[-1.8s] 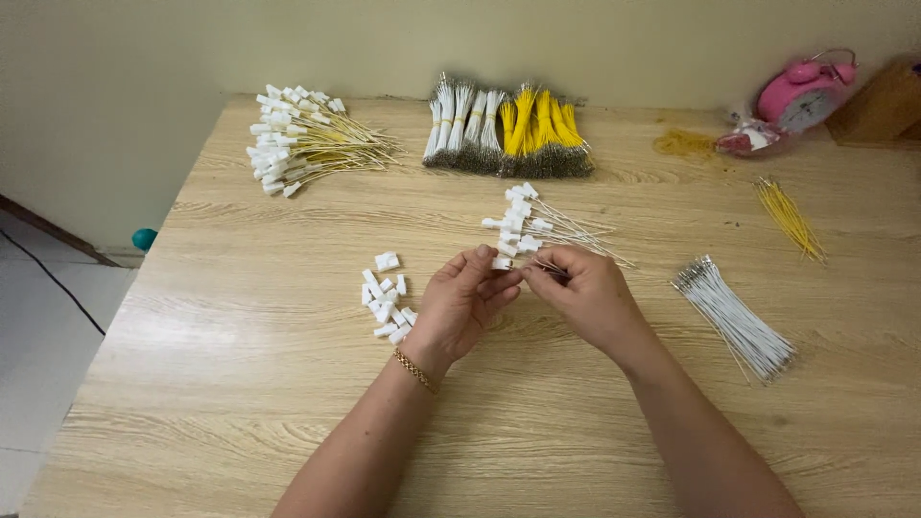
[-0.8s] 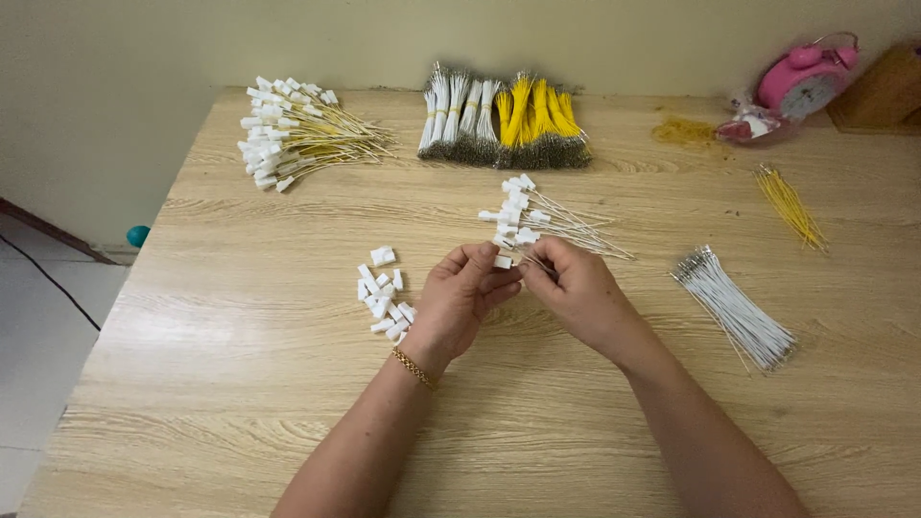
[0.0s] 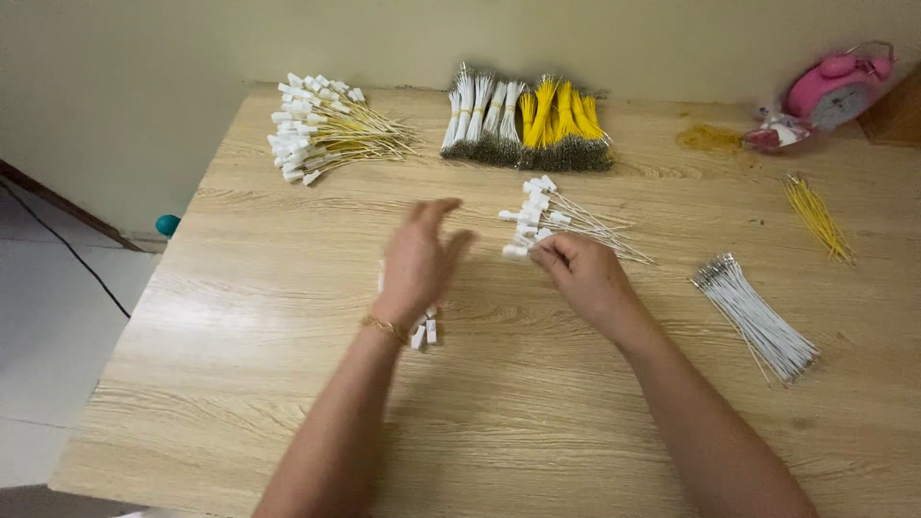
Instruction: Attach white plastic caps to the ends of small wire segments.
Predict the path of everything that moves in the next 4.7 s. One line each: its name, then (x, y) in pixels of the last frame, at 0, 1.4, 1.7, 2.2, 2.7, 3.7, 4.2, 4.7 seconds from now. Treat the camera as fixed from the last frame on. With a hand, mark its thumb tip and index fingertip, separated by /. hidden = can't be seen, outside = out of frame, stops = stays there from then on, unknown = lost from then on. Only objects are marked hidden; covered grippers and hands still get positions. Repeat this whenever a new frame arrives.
few white wires: (550, 253) (576, 245) (572, 249) (563, 253) (552, 256) (559, 239) (566, 251) (553, 253)
white plastic cap: hidden (415, 240) (415, 240) (415, 240) (415, 240) (480, 238) (515, 237) (522, 241)
left hand: (470, 234)/(461, 209) (519, 244)/(516, 216) (522, 247)/(521, 226) (519, 248)/(519, 231) (520, 250)/(519, 233) (487, 232)/(481, 209) (494, 227)/(505, 227) (502, 231)/(512, 233)
right hand: (543, 264)/(537, 266) (554, 256)/(555, 247) (553, 255)/(553, 252) (549, 260)/(550, 254) (537, 264)/(545, 259) (552, 249)/(542, 242) (548, 254)/(550, 252) (545, 256)/(547, 255)

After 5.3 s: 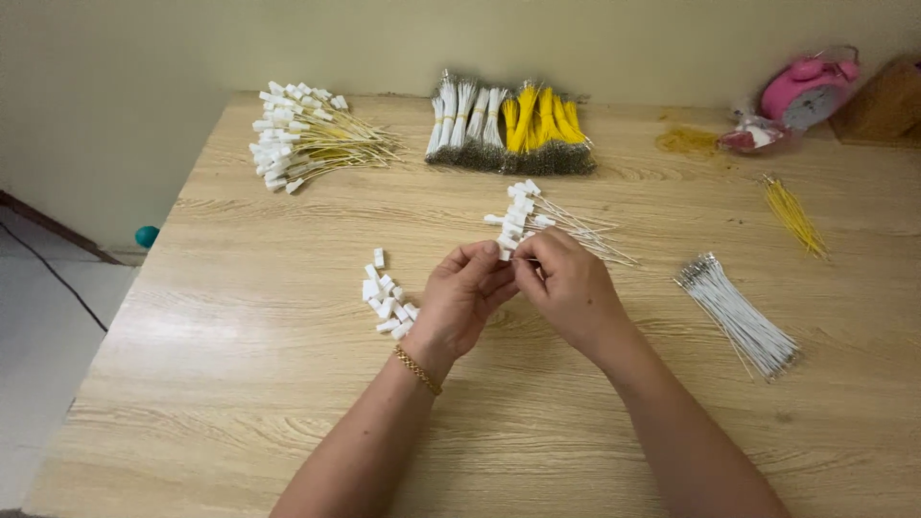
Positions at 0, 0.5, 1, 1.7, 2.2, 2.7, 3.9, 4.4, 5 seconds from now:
bunch of white wires: hidden hidden hidden (792, 227) (728, 207) (550, 251) (542, 248) stops
white plastic cap: hidden hidden hidden (494, 239) (507, 253) (515, 261) (497, 248) (504, 256) (507, 252)
left hand: (487, 245)/(488, 251) (414, 242)/(390, 220) (386, 246)/(379, 241) (491, 258)/(498, 226) (503, 252)/(509, 232) (512, 256)/(519, 252) (483, 250)/(487, 235) (494, 256)/(493, 239) (495, 256)/(493, 246)
right hand: (516, 263)/(521, 265) (541, 249)/(541, 245) (699, 258)/(715, 256) (797, 235)/(794, 235) (711, 222)/(714, 230) (540, 264)/(543, 274) (525, 269)/(528, 271) (528, 266)/(533, 270) (519, 262)/(529, 270)

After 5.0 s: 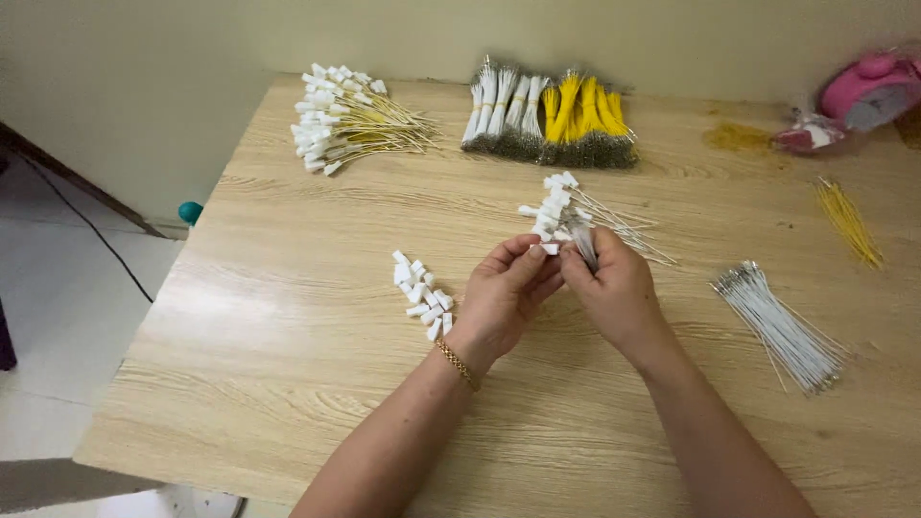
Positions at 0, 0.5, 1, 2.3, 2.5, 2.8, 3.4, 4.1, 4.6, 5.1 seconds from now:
bunch of white wires: (583, 243) (591, 233) (653, 216) (593, 254) (590, 255) (589, 254) (625, 214) (614, 241) (600, 255) (599, 260)
white plastic cap: (548, 248) (553, 244) (562, 291) stops
white plastic cap: hidden hidden hidden (548, 255) (554, 257) (551, 256) (534, 266) (544, 282) hidden hidden
white plastic cap: hidden hidden hidden hidden hidden hidden hidden (422, 270) (527, 255) (548, 268)
left hand: (536, 250)/(534, 240) (547, 245)/(543, 232) (461, 283)/(453, 254) (528, 255)/(533, 237) (531, 255)/(536, 239) (530, 255)/(534, 241) (526, 263)/(528, 251) (424, 279)/(412, 268) (514, 257)/(531, 230) (525, 265)/(537, 252)
right hand: (562, 258)/(571, 267) (592, 245)/(587, 257) (630, 222)/(638, 218) (571, 273)/(574, 267) (569, 273)/(572, 268) (571, 271)/(573, 269) (620, 235)/(607, 234) (587, 265)/(591, 260) (574, 277)/(574, 264) (573, 279)/(579, 271)

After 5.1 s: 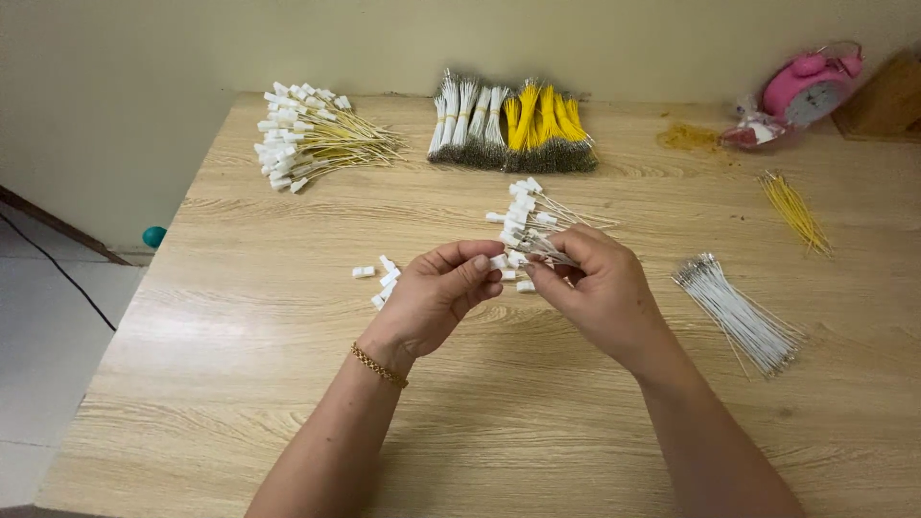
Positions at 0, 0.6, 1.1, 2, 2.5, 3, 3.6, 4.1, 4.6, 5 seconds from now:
bunch of white wires: (548, 252) (540, 258) (532, 259) (563, 231) (562, 223) (556, 237) (554, 257) (535, 252) stops
white plastic cap: (364, 270) (364, 270) (364, 270) (364, 270) (404, 260) (448, 250) (495, 266) (499, 266) (510, 259) (497, 281)
left hand: (481, 262)/(493, 248) (479, 258)/(492, 253) (477, 253)/(489, 254) (515, 270)/(512, 260) (369, 285)/(361, 260) (451, 262)/(452, 237) (497, 272)/(498, 253) (494, 270)/(496, 255) (502, 262)/(502, 254) (454, 244)/(442, 220)
right hand: (525, 272)/(530, 264) (527, 278)/(526, 269) (524, 279)/(526, 273) (571, 249)/(560, 247) (556, 235)/(556, 243) (538, 257)/(539, 260) (536, 276)/(536, 276) (528, 275)/(520, 269) (520, 275)/(519, 279) (528, 265)/(524, 272)

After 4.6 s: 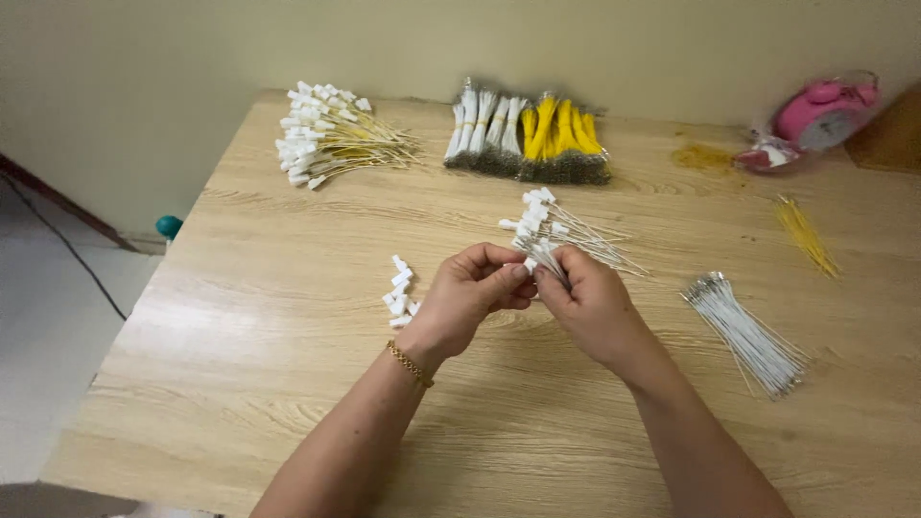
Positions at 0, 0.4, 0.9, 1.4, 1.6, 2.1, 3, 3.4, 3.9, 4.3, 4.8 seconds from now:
bunch of white wires: (544, 256) (548, 255) (565, 244) (569, 260) (567, 264) (572, 259) (557, 258) (553, 261) (557, 260) (559, 243) (561, 258)
white plastic cap: (528, 265) (513, 286) (513, 286) hidden hidden hidden hidden hidden hidden hidden hidden
white plastic cap: hidden hidden hidden (526, 265) (532, 268) (529, 269) (521, 265) (526, 266) (513, 285) (513, 285) hidden
left hand: (519, 267)/(519, 260) (470, 247)/(459, 224) (404, 258)/(398, 248) (521, 272)/(521, 257) (528, 272)/(528, 261) (522, 274)/(525, 259) (506, 262)/(512, 254) (514, 257)/(518, 254) (430, 271)/(421, 251) (397, 289)/(398, 283) (495, 255)/(502, 246)
right hand: (537, 281)/(536, 285) (544, 272)/(539, 279) (558, 254)/(549, 246) (550, 276)/(546, 268) (548, 278)/(544, 270) (549, 273)/(545, 268) (547, 276)/(542, 276) (546, 282)/(538, 277) (558, 277)/(552, 275) (558, 253)/(557, 257) (547, 275)/(550, 273)

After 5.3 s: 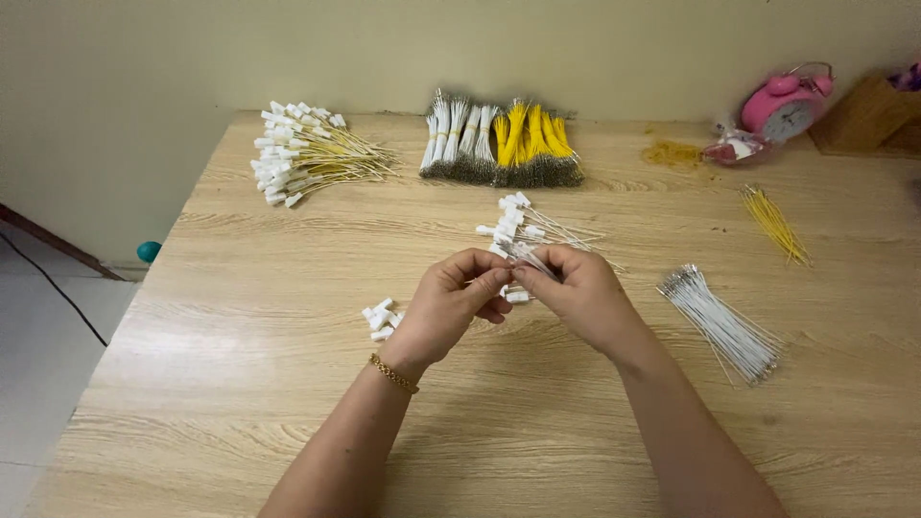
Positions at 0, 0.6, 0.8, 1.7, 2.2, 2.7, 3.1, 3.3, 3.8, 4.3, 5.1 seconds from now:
bunch of white wires: (534, 260) (531, 256) (529, 259) (533, 261) (524, 265) (536, 244) (542, 245) (548, 248) (540, 260) stops
white plastic cap: hidden (483, 259) (481, 255) (491, 261) (494, 263) (491, 286) (491, 286) hidden hidden hidden hidden
white plastic cap: hidden hidden hidden hidden hidden hidden hidden hidden (512, 268) (493, 258) (500, 269)
left hand: (503, 272)/(507, 266) (477, 261)/(492, 240) (477, 251)/(482, 237) (488, 262)/(483, 248) (498, 266)/(490, 252) (396, 303)/(383, 295) (404, 277)/(400, 268) (471, 254)/(477, 237) (505, 266)/(510, 264) (473, 246)/(486, 243) (496, 277)/(498, 260)
right hand: (523, 278)/(520, 276) (532, 275)/(524, 286) (526, 278)/(521, 288) (524, 278)/(519, 277) (514, 276)/(518, 284) (535, 257)/(531, 259) (536, 261)/(538, 259) (533, 267)/(532, 258) (526, 276)/(524, 269) (529, 274)/(527, 273) (532, 281)/(531, 278)

